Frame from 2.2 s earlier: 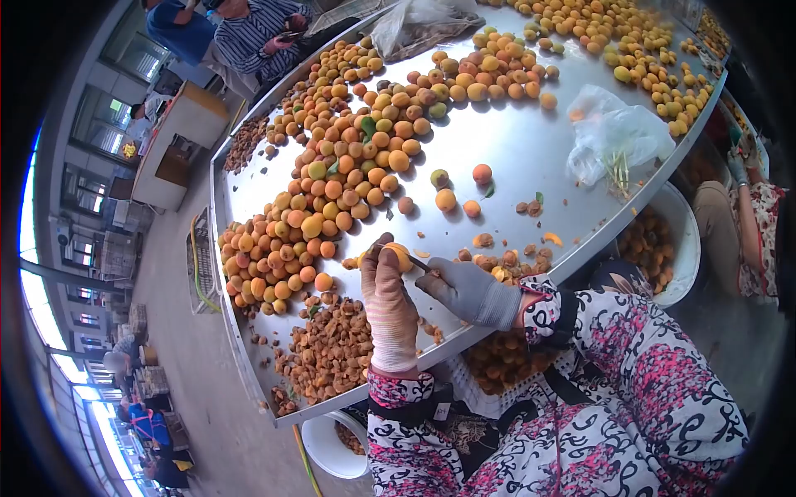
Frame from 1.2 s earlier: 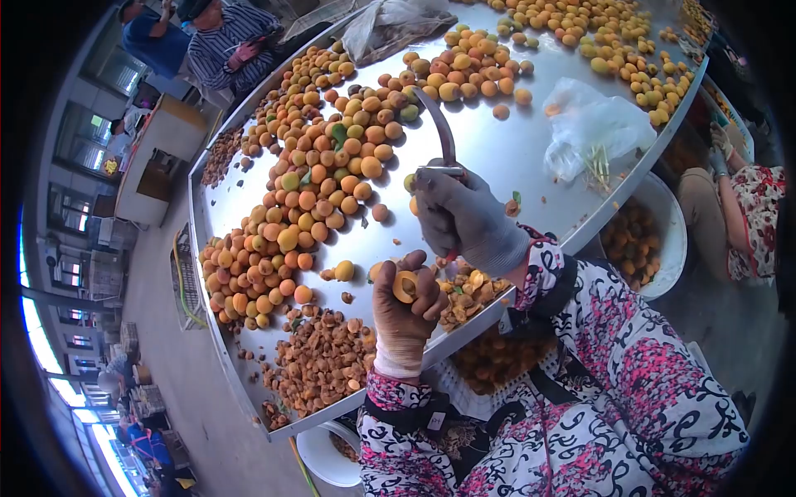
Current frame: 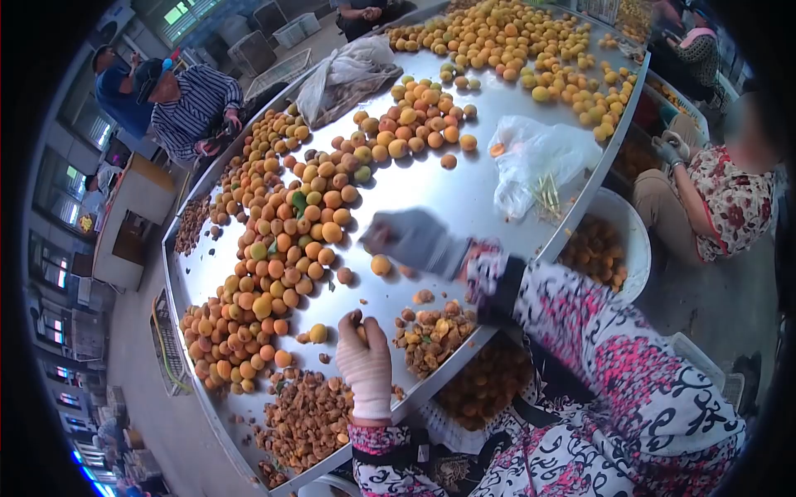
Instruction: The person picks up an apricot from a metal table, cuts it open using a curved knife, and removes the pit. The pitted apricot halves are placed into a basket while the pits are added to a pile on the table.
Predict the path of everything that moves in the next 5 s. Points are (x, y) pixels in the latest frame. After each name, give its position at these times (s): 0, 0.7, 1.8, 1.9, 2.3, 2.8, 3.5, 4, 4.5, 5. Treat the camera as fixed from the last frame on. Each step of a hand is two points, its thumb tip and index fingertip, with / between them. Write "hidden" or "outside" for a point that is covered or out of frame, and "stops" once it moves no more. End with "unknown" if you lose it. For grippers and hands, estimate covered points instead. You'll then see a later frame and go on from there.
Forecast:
curved knife: (373, 236) (425, 190) (357, 308) (360, 303) (360, 296) (369, 293) (369, 302) (376, 337) (359, 324) (366, 321)
greenish-yellow apricot: (318, 333) (318, 333) hidden hidden (373, 343) (380, 335) (349, 338) (345, 342) (347, 328) (343, 326)
left hand: (368, 322)/(359, 316) (367, 330)/(374, 327) (329, 339)/(320, 323) (326, 341)/(319, 326) (360, 347)/(364, 327) (356, 329)/(364, 323) (348, 344)/(344, 322) (352, 345)/(345, 324) (334, 334)/(352, 312) (353, 331)/(341, 311)
right hand: (370, 239)/(381, 235) (431, 210)/(436, 204) (364, 337)/(381, 346) (366, 334)/(380, 340) (360, 319)/(373, 324) (362, 321)/(372, 326) (367, 324)/(380, 321) (381, 357)/(394, 342) (366, 347)/(376, 334) (366, 338)/(373, 328)

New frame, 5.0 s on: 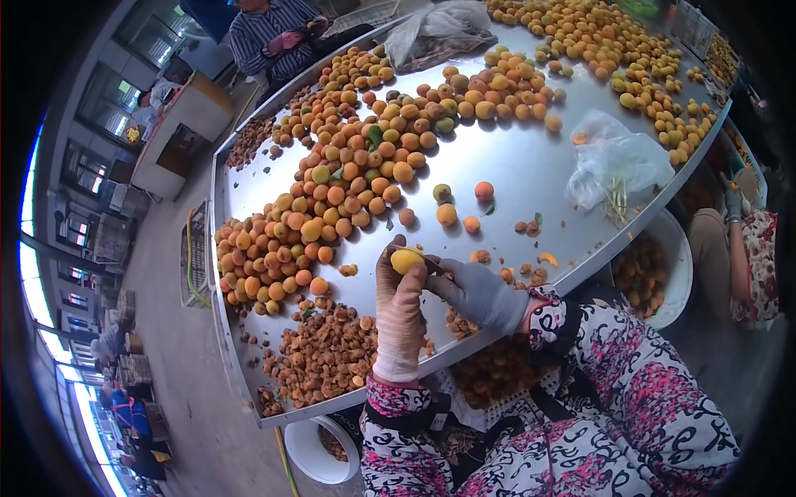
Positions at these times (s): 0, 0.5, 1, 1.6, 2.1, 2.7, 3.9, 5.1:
curved knife: (430, 262) (424, 261) (420, 267) (425, 262) (411, 266) (443, 239) (403, 317) (427, 239)
greenish-yellow apricot: (407, 261) (401, 260) (410, 263) (388, 264) (400, 272) (416, 281) hidden hidden
left hand: (418, 267)/(407, 245) (403, 263)/(407, 253) (386, 260)/(419, 250) (377, 260)/(396, 249) (409, 264)/(434, 255) (395, 265)/(429, 267) (436, 272)/(442, 255) (327, 284)/(313, 283)
right hand: (429, 278)/(433, 272) (425, 284)/(436, 280) (420, 286)/(434, 280) (425, 276)/(428, 279) (413, 270)/(436, 261) (434, 263)/(436, 271) (401, 299)/(420, 284) (426, 264)/(436, 259)

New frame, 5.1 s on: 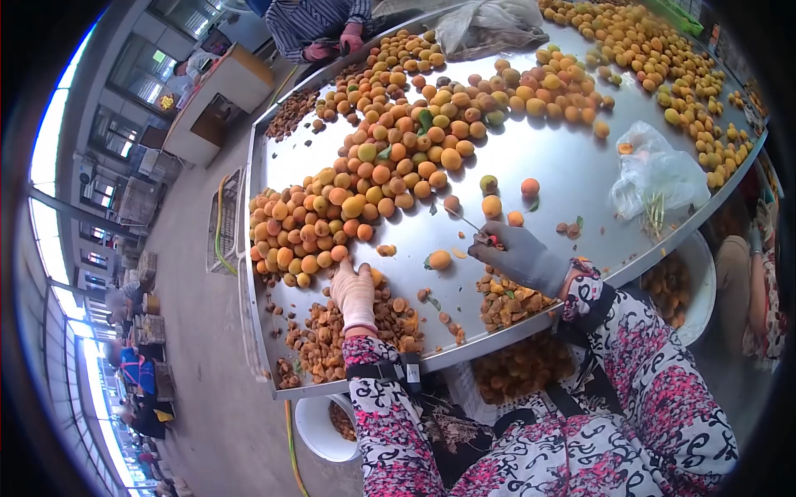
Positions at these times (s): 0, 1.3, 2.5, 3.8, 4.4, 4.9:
curved knife: (475, 227) (485, 231) (478, 236) (468, 255) (472, 255) (465, 258)
orange apricot: hidden (465, 270) (471, 266) (456, 244) stops
left hand: (365, 262)/(350, 259) (448, 269)/(470, 253) (457, 258)/(479, 258) (436, 244)/(459, 235) (440, 244)/(461, 238) (441, 239)/(458, 235)
right hand: (473, 251)/(482, 248) (492, 251)/(487, 280) (482, 259)/(481, 256) (472, 277)/(476, 269) (471, 274)/(478, 266) (467, 277)/(468, 260)

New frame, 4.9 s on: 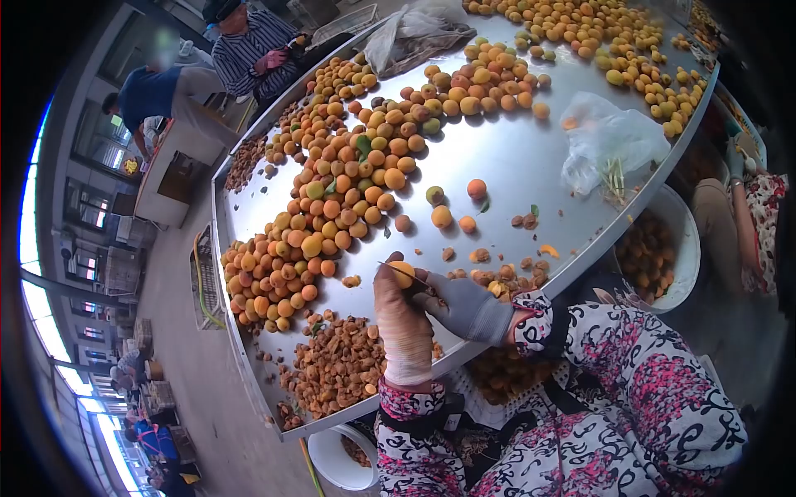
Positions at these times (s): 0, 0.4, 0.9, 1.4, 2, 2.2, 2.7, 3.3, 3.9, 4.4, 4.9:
curved knife: (414, 280) (429, 221) (411, 252) (421, 261) (477, 162) (476, 173) (476, 167) (441, 229) (491, 162) (404, 253) (428, 202)
orange apricot: (400, 273) (403, 278) (408, 285) (413, 291) (446, 286) (454, 279) (456, 285) (459, 282) (462, 279) (416, 269) (494, 333)
left hand: (382, 268)/(402, 259) (398, 273)/(401, 259) (414, 263)/(434, 251) (393, 283)/(420, 269) (426, 274)/(449, 268) (433, 269)/(454, 263) (446, 260)/(458, 270) (442, 262)/(458, 251) (444, 261)/(460, 270) (403, 263)/(414, 252) (484, 323)/(483, 305)
right hand: (417, 298)/(419, 280) (425, 254)/(433, 261) (411, 266)/(434, 257) (421, 303)/(426, 299) (447, 189)/(457, 218) (444, 192)/(450, 221) (447, 185)/(455, 219) (415, 241)/(433, 253) (467, 163)/(477, 204) (412, 278)/(424, 263) (429, 231)/(438, 228)

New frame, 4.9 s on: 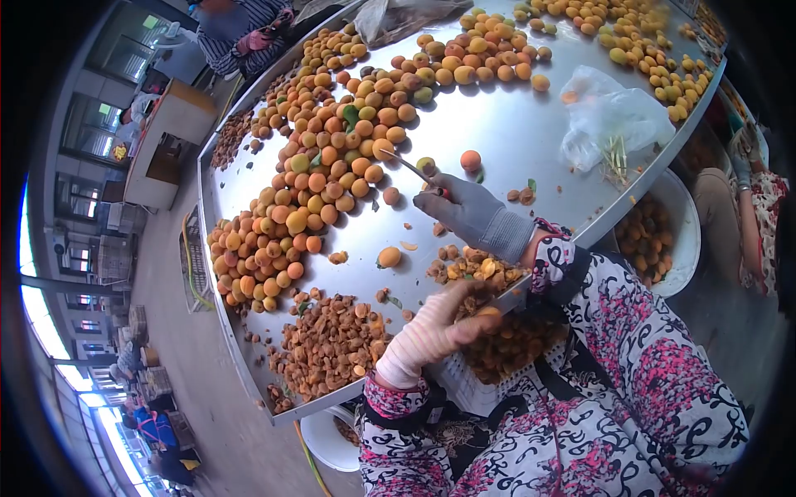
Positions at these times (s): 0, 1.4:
curved knife: (418, 173) (418, 241)
left hand: (478, 305)/(477, 285) (390, 268)/(376, 238)
right hand: (418, 204)/(429, 200) (430, 259)/(439, 254)

